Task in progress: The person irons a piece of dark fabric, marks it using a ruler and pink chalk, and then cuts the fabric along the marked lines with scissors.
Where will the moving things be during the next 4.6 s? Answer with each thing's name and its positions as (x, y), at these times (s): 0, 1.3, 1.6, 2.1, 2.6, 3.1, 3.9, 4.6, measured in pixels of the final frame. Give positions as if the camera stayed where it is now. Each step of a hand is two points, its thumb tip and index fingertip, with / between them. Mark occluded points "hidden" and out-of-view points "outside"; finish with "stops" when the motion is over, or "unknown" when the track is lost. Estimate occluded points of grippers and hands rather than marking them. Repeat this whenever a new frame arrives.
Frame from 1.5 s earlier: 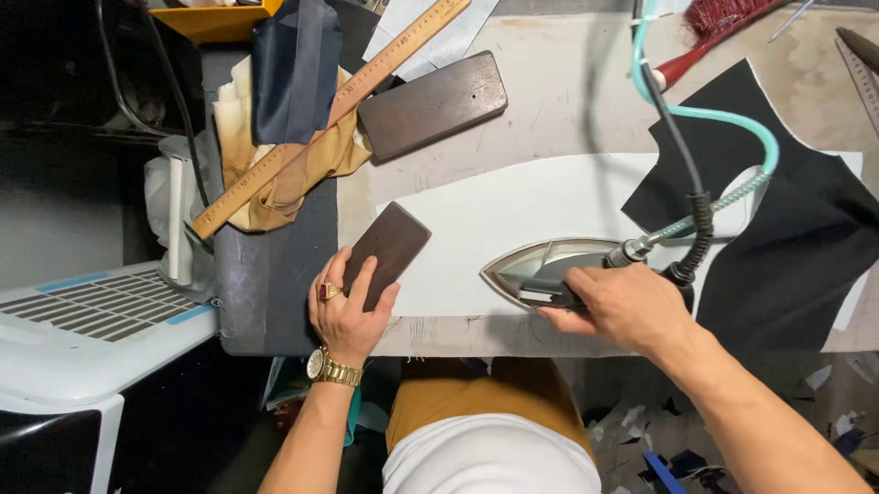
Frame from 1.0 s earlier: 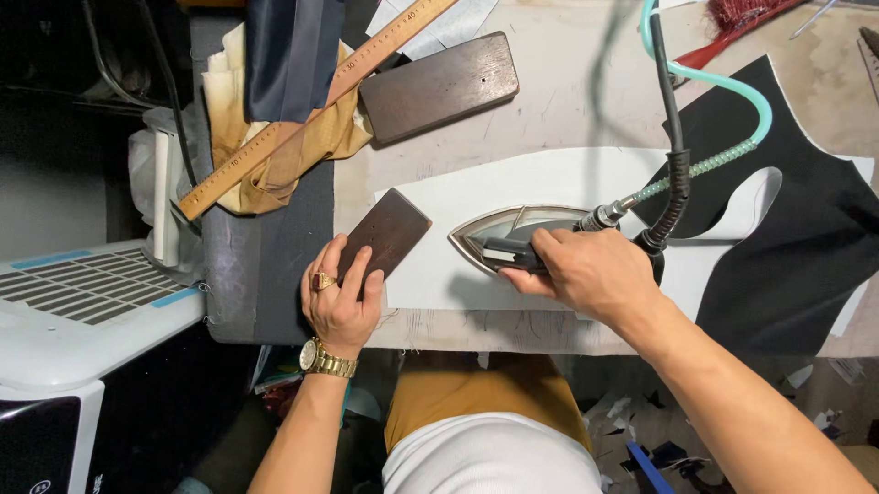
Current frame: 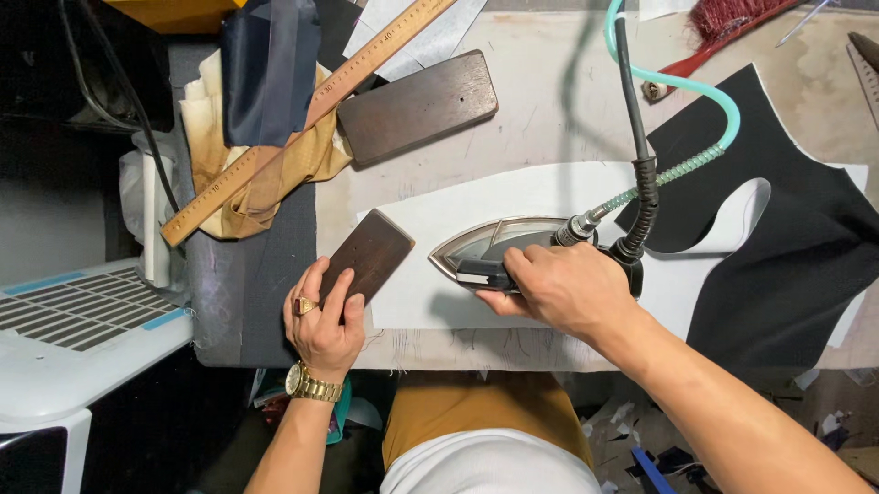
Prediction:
black fabric panel: (776, 226) (776, 226) (776, 226) (733, 237) (724, 234) (694, 258) (684, 248) (694, 254)
left hand: (357, 295)/(352, 272) (356, 290)/(352, 271) (376, 331)/(371, 315) (732, 305)/(681, 258) (782, 382)/(757, 387) (692, 133)/(685, 92) (736, 167)/(763, 150) (830, 367)/(844, 350)
right hand: (485, 297)/(523, 275) (475, 286)/(519, 258) (632, 299)/(637, 292) (859, 292)/(859, 282) (796, 282)/(787, 300) (823, 332)/(815, 316) (827, 388)/(824, 378) outside

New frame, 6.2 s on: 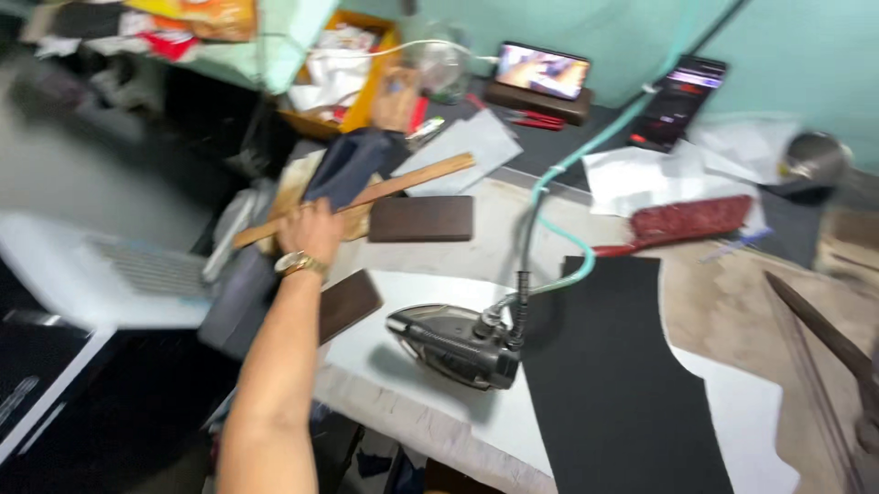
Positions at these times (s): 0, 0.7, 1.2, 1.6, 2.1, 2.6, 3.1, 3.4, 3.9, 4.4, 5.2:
clear curved ruler: hidden hidden (709, 477) (706, 449) (706, 449) (706, 449) (714, 450) stops
navy fabric scrap: hidden (347, 343) (347, 343) (347, 343) (351, 289) hidden hidden hidden hidden hidden hidden

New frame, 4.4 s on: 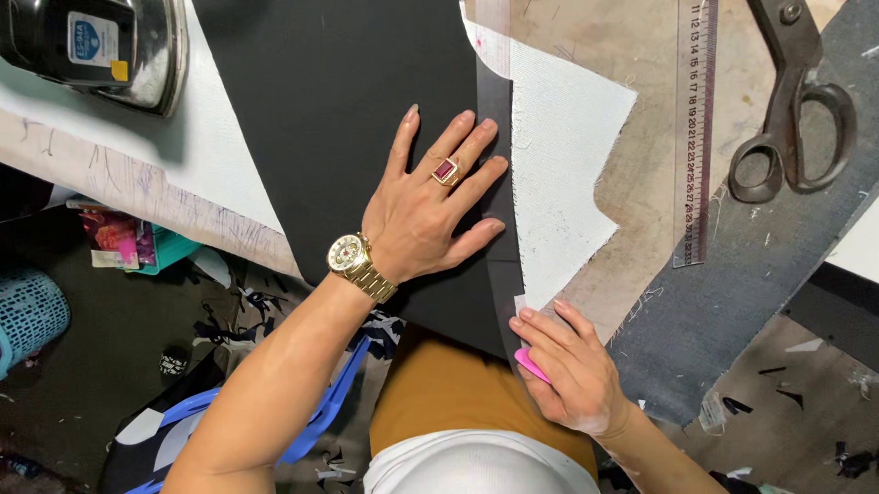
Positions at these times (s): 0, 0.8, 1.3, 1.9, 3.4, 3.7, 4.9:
pink tailor's chalk: (530, 364) (531, 363) (534, 369) (533, 368) (532, 363) (531, 363) (571, 319)
left hand: (505, 217)/(504, 161) (509, 216)/(506, 161) (509, 229)/(501, 181) (514, 246)/(508, 183) (515, 246)/(507, 184) (516, 244)/(507, 184) (507, 280)/(498, 214)
right hand: (528, 363)/(526, 359) (528, 359)/(527, 359) (531, 365)/(531, 365) (529, 364)/(530, 364) (528, 359)/(527, 360) (531, 363)/(525, 359) (576, 328)/(559, 307)

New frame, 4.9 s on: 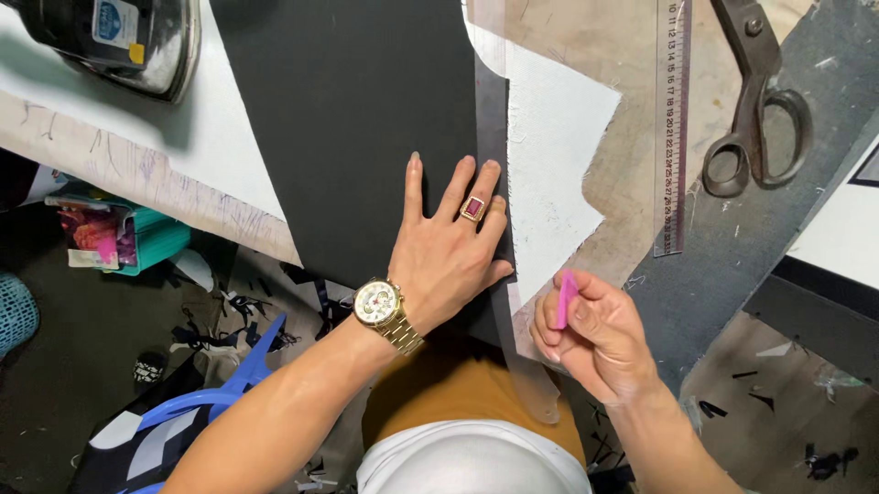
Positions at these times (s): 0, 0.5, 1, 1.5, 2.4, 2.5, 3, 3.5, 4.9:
clear curved ruler: (493, 199) (493, 193) (492, 194) (494, 194) (494, 193) (494, 194) (494, 195) (491, 196) (584, 219)
pink tailor's chalk: (564, 299) (567, 294) (579, 296) (544, 215) (526, 174) (526, 177) (527, 243) (573, 320) (640, 316)
large tailor's scissors: (755, 55) (755, 55) (755, 55) (755, 55) (755, 55) (755, 55) (755, 55) (755, 55) (604, 372)
left hand: (502, 269)/(496, 204) (502, 267)/(495, 203) (502, 268)/(496, 203) (501, 268)/(497, 201) (502, 269)/(499, 200) (502, 268)/(498, 200) (503, 268)/(498, 202) (502, 269)/(494, 205) (498, 331)/(485, 320)
right hand: (570, 307)/(553, 289) (562, 308)/(553, 304) (561, 300)/(571, 290) (547, 223)/(559, 197) (530, 178)/(531, 171) (531, 182)/(531, 175) (531, 252)/(531, 236) (577, 330)/(573, 308) (606, 422)/(600, 396)

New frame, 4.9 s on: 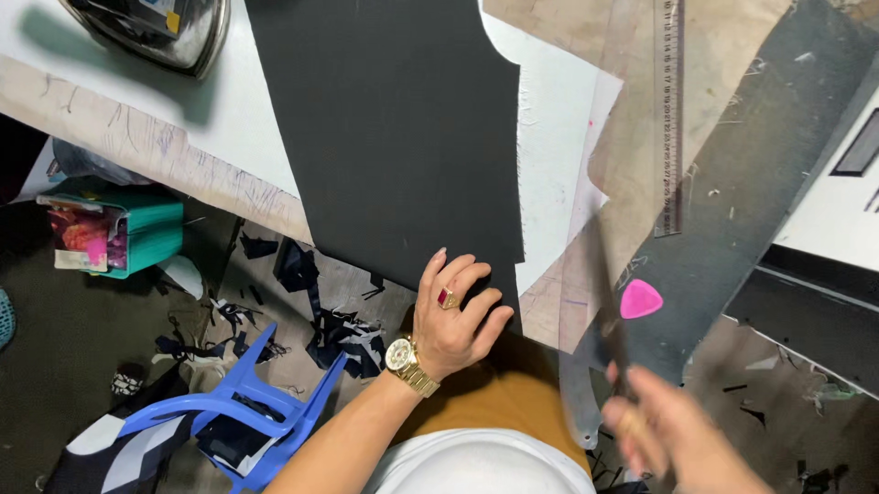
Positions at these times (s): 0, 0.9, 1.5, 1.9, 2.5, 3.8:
large tailor's scissors: (613, 336) (551, 359) (553, 367) (554, 369) (558, 363) (545, 333)
left hand: (508, 302)/(494, 294) (480, 297)/(487, 283) (479, 299)/(486, 283) (478, 299)/(486, 284) (516, 285)/(495, 282) (507, 286)/(500, 294)
right hand: (610, 402)/(602, 379) (545, 435)/(551, 400) (536, 444)/(553, 416) (538, 447)/(550, 423) (556, 441)/(553, 421) (536, 418)/(531, 388)

